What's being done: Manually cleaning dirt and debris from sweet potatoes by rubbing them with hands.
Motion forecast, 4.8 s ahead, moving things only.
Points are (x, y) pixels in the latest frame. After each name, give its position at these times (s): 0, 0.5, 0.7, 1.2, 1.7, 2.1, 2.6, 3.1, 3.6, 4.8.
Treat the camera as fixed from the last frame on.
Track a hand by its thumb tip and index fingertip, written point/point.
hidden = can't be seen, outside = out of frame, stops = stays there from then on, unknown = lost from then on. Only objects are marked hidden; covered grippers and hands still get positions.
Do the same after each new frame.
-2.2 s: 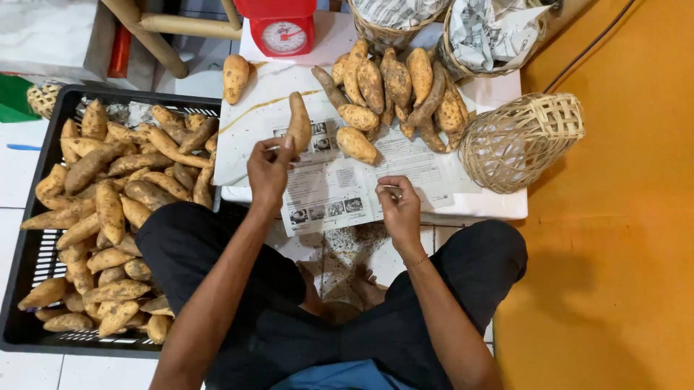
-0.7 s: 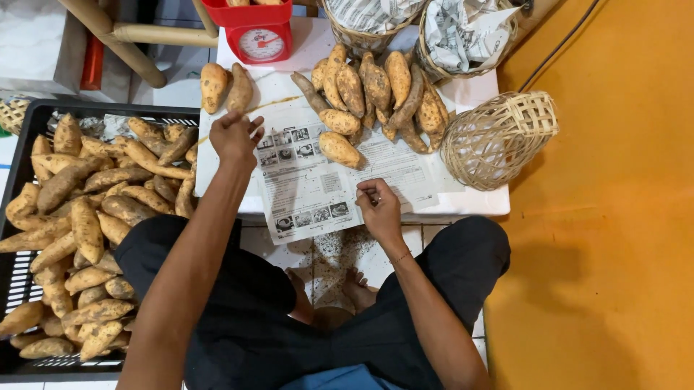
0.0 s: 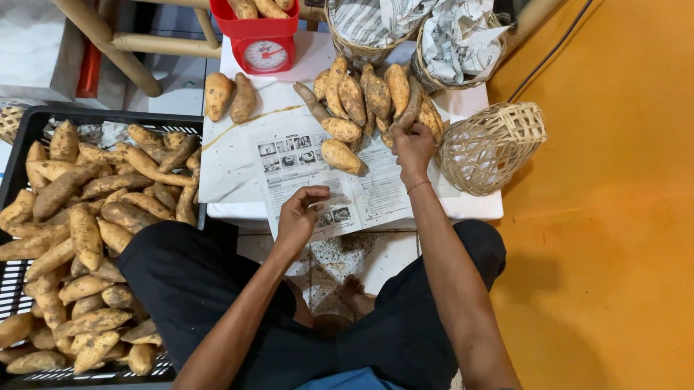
long curved brown sweet potato: (411, 107) (418, 105) (420, 111) (424, 114) (426, 114) (426, 113) (347, 182) (346, 202) (355, 210) (353, 214)
left hand: (316, 218)/(330, 194) (321, 215)/(331, 199) (322, 216)/(333, 199) (352, 183)/(345, 152) (361, 169)/(350, 140) (359, 173)/(349, 142) (348, 181)/(352, 177) (349, 219)/(351, 213) (356, 218)/(362, 217) (352, 228)/(350, 216)
right hand: (399, 126)/(406, 129) (405, 127)/(414, 129) (408, 141)/(416, 140) (412, 140)/(419, 143) (416, 141)/(422, 145) (417, 144)/(422, 147) (355, 208)/(351, 208) (332, 198)/(344, 179) (368, 173)/(346, 190) (369, 175)/(369, 209)

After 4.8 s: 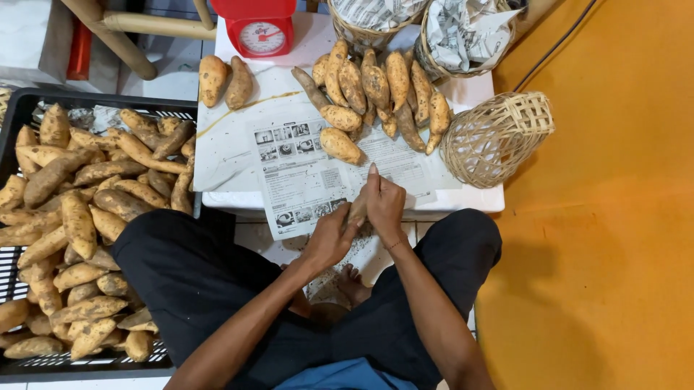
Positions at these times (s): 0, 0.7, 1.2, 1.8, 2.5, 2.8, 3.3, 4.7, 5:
long curved brown sweet potato: (359, 207) (363, 207) (365, 219) (361, 213) (349, 207) (352, 209) (357, 222) (356, 216) (352, 211)
left hand: (356, 221)/(353, 208) (358, 215)/(362, 213) (357, 216)/(370, 227) (348, 205)/(362, 223) (333, 191)/(361, 223) (335, 196)/(354, 218) (354, 202)/(364, 218) (358, 207)/(374, 223) (352, 216)/(360, 207)
right hand: (375, 168)/(374, 202) (373, 169)/(361, 195) (378, 165)/(373, 200) (360, 178)/(360, 195) (352, 184)/(353, 189) (394, 166)/(366, 195) (384, 167)/(377, 207) (365, 173)/(352, 194) (357, 178)/(342, 187)

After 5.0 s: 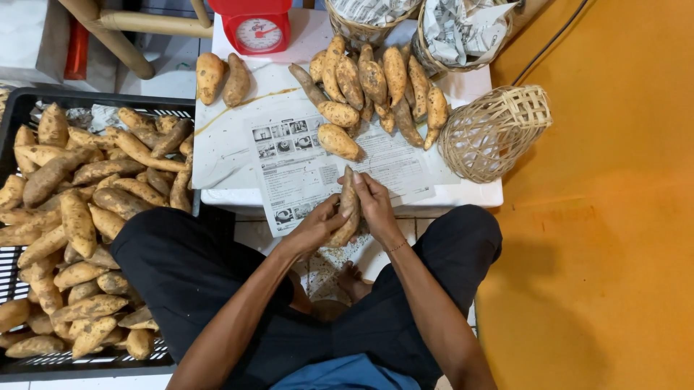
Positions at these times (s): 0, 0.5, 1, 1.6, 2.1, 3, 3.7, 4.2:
long curved brown sweet potato: (349, 208) (326, 196) (316, 188) (322, 189) (320, 195) (332, 198) stops
left hand: (350, 214)/(358, 205) (316, 174)/(336, 189) (341, 202)/(326, 175) (342, 202)/(333, 173) (301, 174)/(333, 189) (322, 181)/(337, 181) (321, 177)/(339, 182) (316, 168)/(346, 174)
right hand: (354, 176)/(339, 185) (350, 181)/(329, 176) (341, 186)/(334, 171) (341, 187)/(337, 171) (339, 189)/(332, 177) (340, 188)/(329, 183) (335, 198)/(327, 183) (340, 189)/(332, 189)

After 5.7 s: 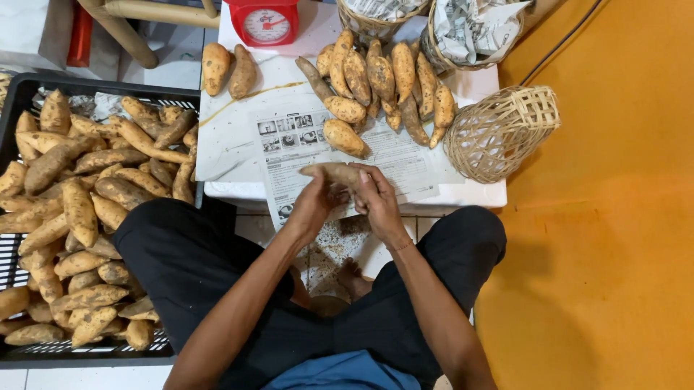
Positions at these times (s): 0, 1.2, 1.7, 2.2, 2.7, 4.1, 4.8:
long curved brown sweet potato: (339, 174) (361, 194) (359, 187) (363, 197) (363, 196) (357, 193) (367, 205)
left hand: (320, 161)/(346, 162) (358, 223)/(364, 201) (352, 217)/(347, 200) (348, 221)/(352, 201) (342, 220)/(346, 204) (340, 194)/(352, 209) (351, 195)/(361, 228)
right hand: (365, 174)/(353, 167) (360, 173)/(366, 154) (348, 181)/(368, 148) (383, 163)/(373, 186) (364, 174)/(372, 175) (341, 196)/(346, 169) (381, 164)/(369, 185)

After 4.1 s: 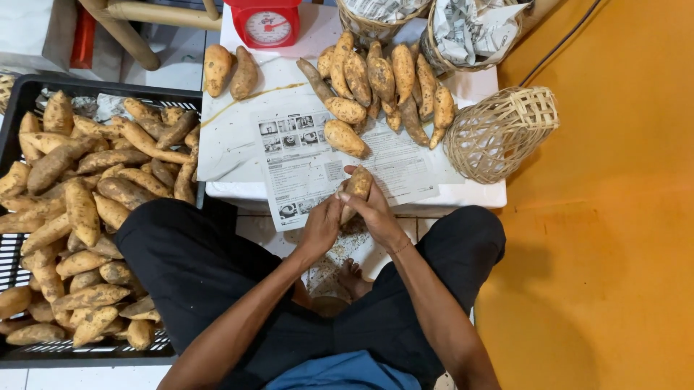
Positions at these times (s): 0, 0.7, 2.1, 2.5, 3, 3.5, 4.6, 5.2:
long curved brown sweet potato: (355, 194) (365, 205) (338, 213) (338, 175) (314, 162) (366, 195) (373, 215) (352, 183)
left hand: (338, 194)/(350, 209) (349, 196)/(359, 228) (307, 181)/(323, 203) (316, 169)/(327, 175) (322, 174)/(328, 168) (359, 223)/(354, 200) (367, 229)/(358, 223) (333, 205)/(334, 206)
right hand: (339, 196)/(343, 169) (379, 165)/(367, 185) (350, 213)/(348, 228) (345, 202)/(335, 189) (359, 178)/(350, 199) (358, 170)/(359, 180) (398, 157)/(397, 184) (335, 187)/(332, 164)

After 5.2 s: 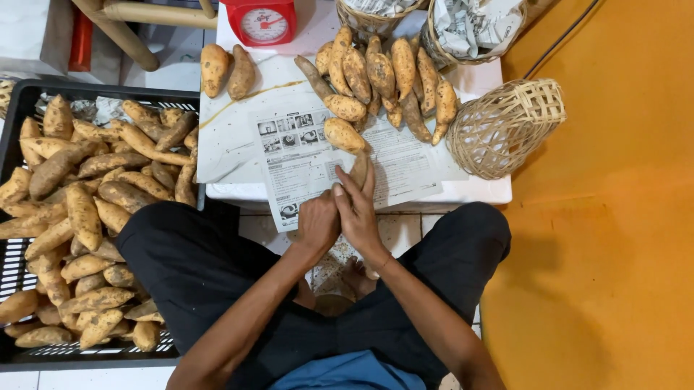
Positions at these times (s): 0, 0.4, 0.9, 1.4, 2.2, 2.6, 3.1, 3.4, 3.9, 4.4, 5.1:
long curved brown sweet potato: (354, 182) (362, 203) (358, 200) (352, 188) (362, 195) (370, 212) (372, 210) (367, 196) (364, 211) (371, 207) (365, 201)
left hand: (334, 204)/(335, 205) (348, 206)/(347, 210) (357, 219)/(351, 204) (351, 219)/(347, 210) (362, 223)/(351, 209) (346, 193)/(364, 231) (350, 203)/(360, 231) (356, 205)/(356, 201) (353, 206)/(367, 227) (365, 207)/(369, 221) (342, 201)/(357, 228)
right hand: (336, 186)/(333, 163) (360, 171)/(354, 160) (359, 175)/(348, 160) (328, 197)/(313, 193) (356, 177)/(374, 143) (422, 156)/(409, 180) (398, 167)/(390, 176) (363, 173)/(367, 179) (401, 162)/(386, 187) (391, 153)/(376, 185) (382, 160)/(365, 156)

